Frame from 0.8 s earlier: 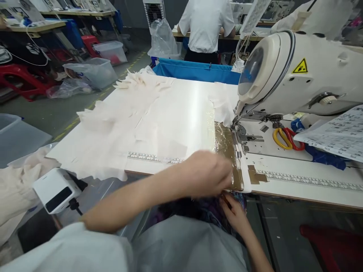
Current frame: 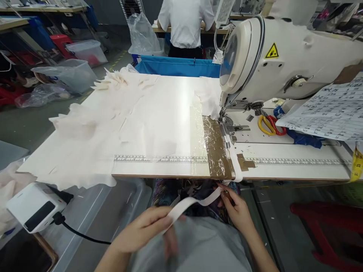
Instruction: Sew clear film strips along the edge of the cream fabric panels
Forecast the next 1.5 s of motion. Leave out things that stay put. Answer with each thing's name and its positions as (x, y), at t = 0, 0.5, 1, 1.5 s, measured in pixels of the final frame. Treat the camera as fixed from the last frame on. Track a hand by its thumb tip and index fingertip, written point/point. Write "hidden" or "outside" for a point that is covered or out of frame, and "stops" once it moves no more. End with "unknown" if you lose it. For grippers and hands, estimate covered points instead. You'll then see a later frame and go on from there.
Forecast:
white elastic strip: (190, 202) (236, 214) (257, 155) (257, 155)
wooden-handled awl: (226, 192) (296, 240) outside outside
left hand: (172, 218)/(185, 223) (224, 183)/(249, 208) (198, 208)/(200, 210) (200, 209)/(193, 211)
right hand: (223, 194)/(217, 187) (249, 214)/(236, 201) outside outside

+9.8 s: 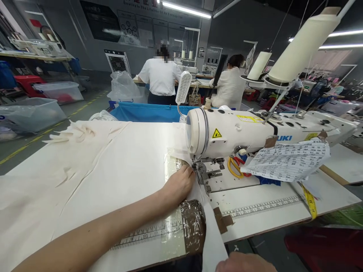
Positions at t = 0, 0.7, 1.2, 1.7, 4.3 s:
wooden-handled awl: hidden (215, 199) (203, 185) (201, 184) hidden
cream fabric panel: (211, 227) (202, 210) (196, 199) (195, 198) (201, 224)
left hand: (190, 178)/(194, 176) (192, 172)/(194, 174) (193, 170)/(194, 174) (193, 170)/(194, 173) (183, 183)/(197, 177)

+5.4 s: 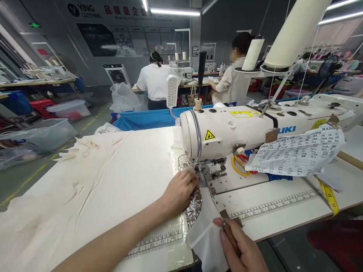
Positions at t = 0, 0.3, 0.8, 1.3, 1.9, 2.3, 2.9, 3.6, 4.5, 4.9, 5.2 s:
wooden-handled awl: hidden (217, 215) (208, 223) (212, 198) (208, 191) (206, 191) (205, 189) (204, 187) stops
cream fabric panel: (205, 227) (202, 225) (194, 226) (198, 205) (195, 200) stops
left hand: (193, 184)/(200, 180) (193, 184)/(200, 180) (194, 185)/(198, 180) (192, 172)/(193, 176) (192, 172)/(194, 176) (188, 175)/(193, 175) (190, 172)/(189, 177) (188, 177)/(191, 175) (192, 175)/(192, 177) stops

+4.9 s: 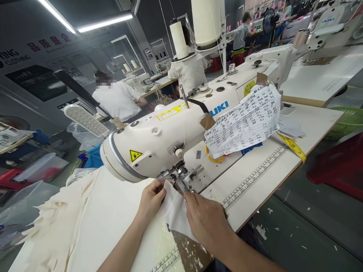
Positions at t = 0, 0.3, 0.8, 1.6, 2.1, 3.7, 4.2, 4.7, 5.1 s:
wooden-handled awl: (182, 193) (183, 193) (182, 193) (181, 190) (182, 190) (193, 218) (201, 229) (210, 240) (206, 230)
cream fabric panel: (176, 211) (176, 211) (175, 210) (175, 210) (176, 210) (181, 228) (192, 238) (195, 240) (195, 241)
left hand: (167, 187)/(170, 186) (168, 187)/(171, 187) (168, 187)/(171, 187) (167, 188)/(170, 187) (168, 187)/(170, 187) (165, 193)/(177, 190) (174, 204)/(180, 189) (177, 207)/(179, 188) (180, 211)/(180, 190)
right hand: (192, 204)/(185, 196) (191, 205)/(185, 197) (191, 203)/(184, 193) (192, 204)/(185, 192) (193, 204)/(185, 191) (200, 223)/(192, 218) unknown

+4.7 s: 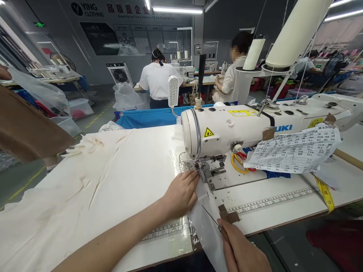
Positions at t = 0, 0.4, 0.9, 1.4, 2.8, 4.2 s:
white elastic strip: (214, 206) (214, 206) (214, 206) (214, 206) (214, 206) (202, 189)
wooden-handled awl: (221, 229) (220, 220) (217, 216) (210, 204) (230, 210) (208, 209)
cream fabric panel: (206, 223) (207, 223) (207, 217) (200, 203) (193, 179) (183, 157)
left hand: (197, 191)/(202, 176) (199, 194)/(202, 178) (201, 200)/(204, 182) (196, 192)/(200, 178) (201, 197)/(203, 181) (196, 188)/(199, 177)
right hand: (229, 238)/(218, 220) (225, 232)/(216, 213) (223, 225)/(214, 209) (215, 213)/(208, 201) (224, 213)/(220, 207) (202, 204)/(197, 201)

